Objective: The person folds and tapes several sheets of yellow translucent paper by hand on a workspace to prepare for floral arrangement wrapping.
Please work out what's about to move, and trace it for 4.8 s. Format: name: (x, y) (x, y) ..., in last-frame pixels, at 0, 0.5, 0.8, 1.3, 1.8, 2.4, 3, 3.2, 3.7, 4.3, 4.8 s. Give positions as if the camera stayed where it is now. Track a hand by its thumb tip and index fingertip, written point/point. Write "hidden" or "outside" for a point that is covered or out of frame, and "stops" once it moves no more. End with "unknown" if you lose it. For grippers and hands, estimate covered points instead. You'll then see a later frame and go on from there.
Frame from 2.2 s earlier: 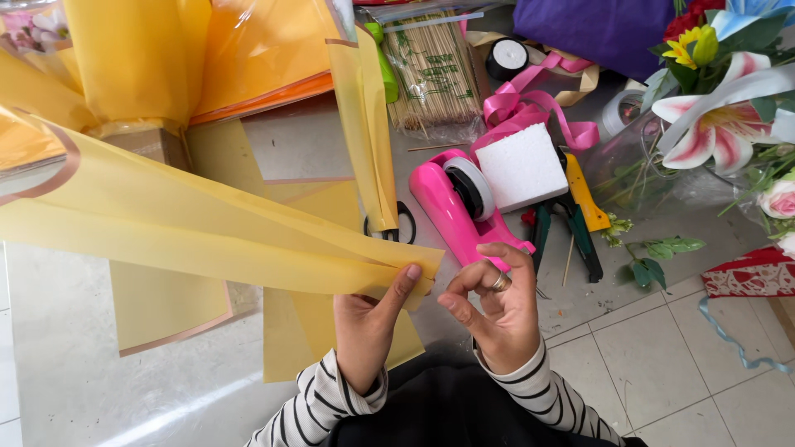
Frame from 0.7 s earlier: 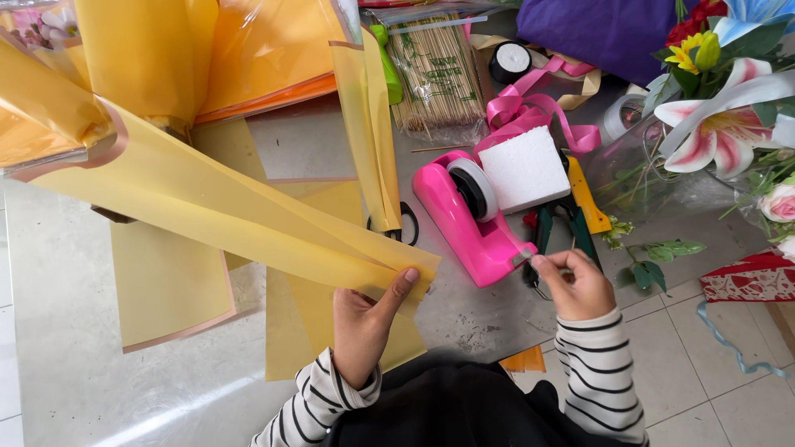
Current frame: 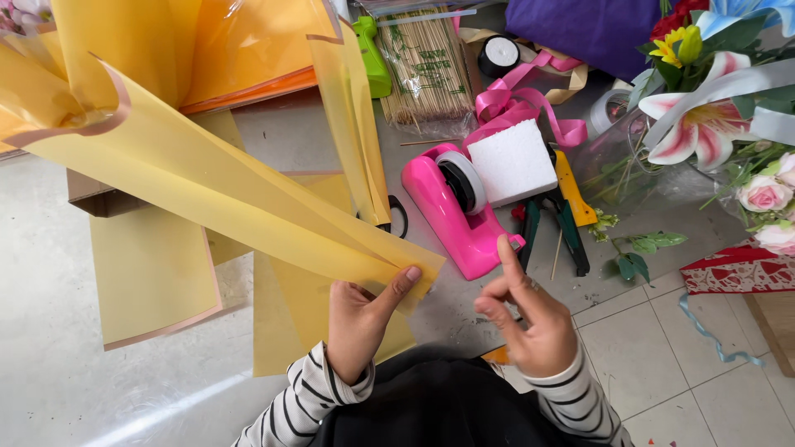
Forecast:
folded yellow paper with rose-gold edge: (236, 202) (220, 207) (203, 221) (336, 220) (367, 231) (326, 263) (313, 330) (304, 330) (309, 320) (310, 320) (305, 323)
small piece of clear tape: (502, 240) (459, 226) (456, 221) (490, 252) hidden hidden hidden hidden hidden hidden hidden
left hand: (417, 273)/(392, 307) (420, 275)/(422, 275) (420, 280)/(424, 275) (433, 298)/(359, 316) (442, 320)/(456, 299) (276, 324)/(262, 304) (241, 367)/(220, 350) (234, 366)/(187, 351) (302, 338)/(299, 309) (289, 333)/(290, 301) (305, 338)/(286, 298)
right hand: (480, 307)/(505, 247) (430, 287)/(459, 230) (436, 287)/(458, 225) (448, 314)/(491, 251) (446, 339)/(439, 341) (363, 339)/(356, 305) (356, 317)/(356, 320) (353, 321)/(354, 323) (349, 315)/(348, 318) (369, 303)/(341, 296) (357, 304)/(337, 292)

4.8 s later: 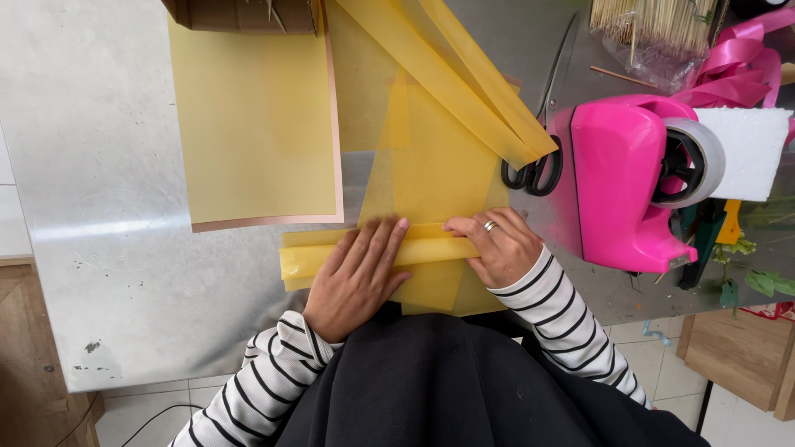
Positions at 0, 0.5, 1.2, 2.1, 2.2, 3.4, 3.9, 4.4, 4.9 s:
folded yellow paper with rose-gold edge: (407, 250) (411, 249) (410, 244) (410, 239) (406, 240) (410, 240) (411, 238) (412, 239) (420, 234)
left hand: (412, 271)/(404, 221) (400, 264)/(401, 215) (406, 265)/(414, 223) (404, 262)/(422, 233) (402, 262)/(427, 233) (398, 266)/(428, 236) (397, 265)/(428, 236) (401, 264)/(427, 234) (412, 269)/(428, 227)
right hand: (461, 242)/(450, 225) (379, 304)/(384, 244) (452, 253)/(443, 235) (395, 289)/(407, 237) (409, 282)/(423, 229) (517, 214)/(522, 206) (521, 206)/(526, 202) (492, 278)/(489, 256) (472, 241)/(484, 199)

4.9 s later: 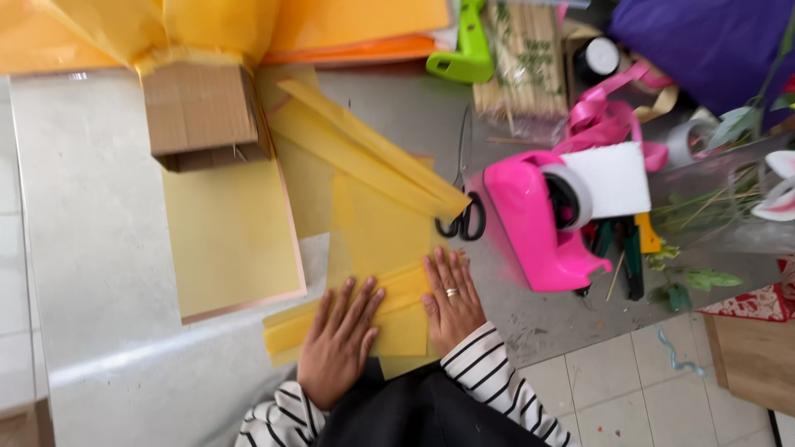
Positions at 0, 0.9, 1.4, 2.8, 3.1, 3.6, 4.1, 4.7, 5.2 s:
folded yellow paper with rose-gold edge: (379, 298) (369, 299) (365, 298) (366, 302) (364, 303) (365, 302) (371, 298) (258, 358) (212, 367)
folded yellow paper with rose-gold edge: (366, 149) (366, 149) (366, 149) (366, 149) (366, 149) (366, 149) (366, 149) (404, 175) (424, 284)
left hand: (378, 331)/(382, 290) (332, 309)/(307, 273) (330, 309)/(307, 274) (311, 331)/(296, 294) (409, 312)/(410, 276) (327, 343)/(315, 304) (318, 344)/(312, 306) (234, 390)/(186, 367) (370, 399)/(390, 402)
right hand: (426, 296)/(428, 258) (423, 290)/(424, 254) (400, 307)/(395, 271) (447, 290)/(445, 258) (446, 288)/(444, 256) (379, 317)/(377, 280) (460, 272)/(457, 244) (477, 236)/(490, 237) (437, 391)/(445, 371)

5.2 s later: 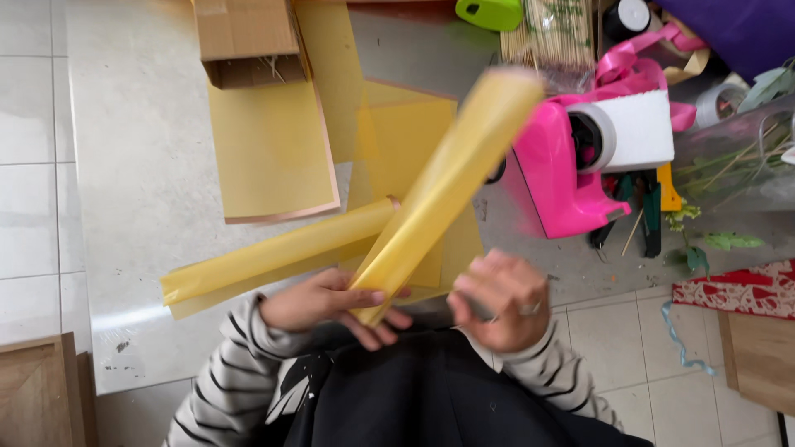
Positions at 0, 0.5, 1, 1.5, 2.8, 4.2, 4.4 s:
folded yellow paper with rose-gold edge: (445, 196) (413, 261) (424, 262) (426, 256) (419, 251) (410, 259) (402, 263)
left hand: (385, 299)/(404, 309) (335, 270)/(319, 291) (408, 279)/(412, 253) (399, 264)/(402, 227) (410, 267)/(399, 227) (369, 298)/(369, 258) (333, 299)/(327, 268)
right hand: (451, 296)/(460, 275) (452, 255)/(459, 256) (464, 255)/(450, 246) (384, 304)/(384, 252) (427, 278)/(433, 234) (482, 250)/(478, 219) (481, 250)/(478, 219)

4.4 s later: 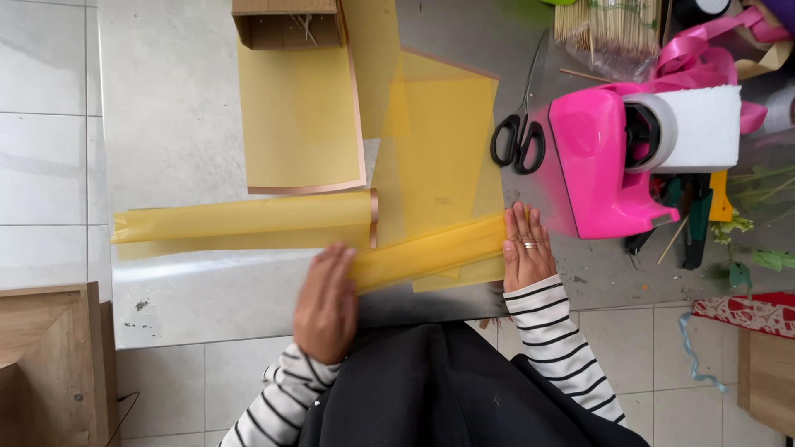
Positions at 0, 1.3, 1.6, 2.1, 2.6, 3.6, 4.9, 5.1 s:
folded yellow paper with rose-gold edge: (246, 222) (239, 223) (314, 194) outside outside stops
folded yellow paper with rose-gold edge: (429, 251) (199, 64) outside outside outside stops
plain translucent yellow paper sheet: (437, 161) (437, 161) (437, 161) (437, 161) (430, 171) (503, 176) (554, 109) (551, 119)
left hand: (353, 280)/(349, 248) (101, 176)/(102, 187) (103, 116)/(102, 134) outside/(373, 23) (423, 280)/(443, 196) (330, 99)/outside (517, 150)/(547, 120) (551, 196)/(534, 124)
right hand: (507, 244)/(508, 211) (346, 236)/(316, 223) (424, 239)/(415, 211) (580, 78)/(624, 41) (436, 265)/(435, 198) (539, 154)/(547, 140) (542, 156)/(549, 144) (559, 164)/(558, 138)

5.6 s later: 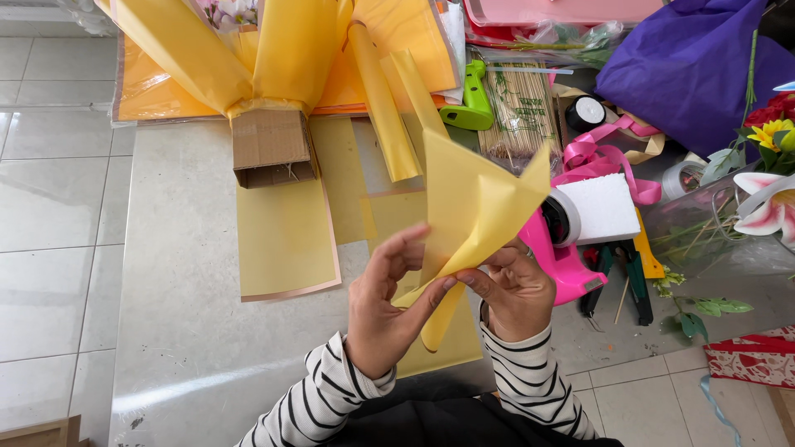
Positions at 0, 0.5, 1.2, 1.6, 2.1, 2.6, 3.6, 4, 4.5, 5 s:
plain translucent yellow paper sheet: (462, 242) (437, 243) (443, 259) (437, 255) (435, 300) (443, 287) (440, 293) (479, 337) (446, 300) (450, 294)
left hand: (452, 286)/(423, 230) (440, 267)/(432, 268) (436, 269)/(426, 258) (434, 272)/(415, 289) (427, 308)/(401, 313) (432, 300)/(420, 310) (397, 235)/(401, 226) (425, 342)/(442, 314) (418, 215)/(420, 214) (423, 220)/(396, 154)
right hand: (463, 277)/(478, 256) (461, 266)/(464, 254) (450, 278)/(455, 260) (449, 276)/(485, 226) (511, 264)/(508, 258) (448, 265)/(445, 243) (523, 254)/(523, 246) (579, 327)/(591, 310) (501, 228)/(527, 218) (498, 232)/(512, 227)

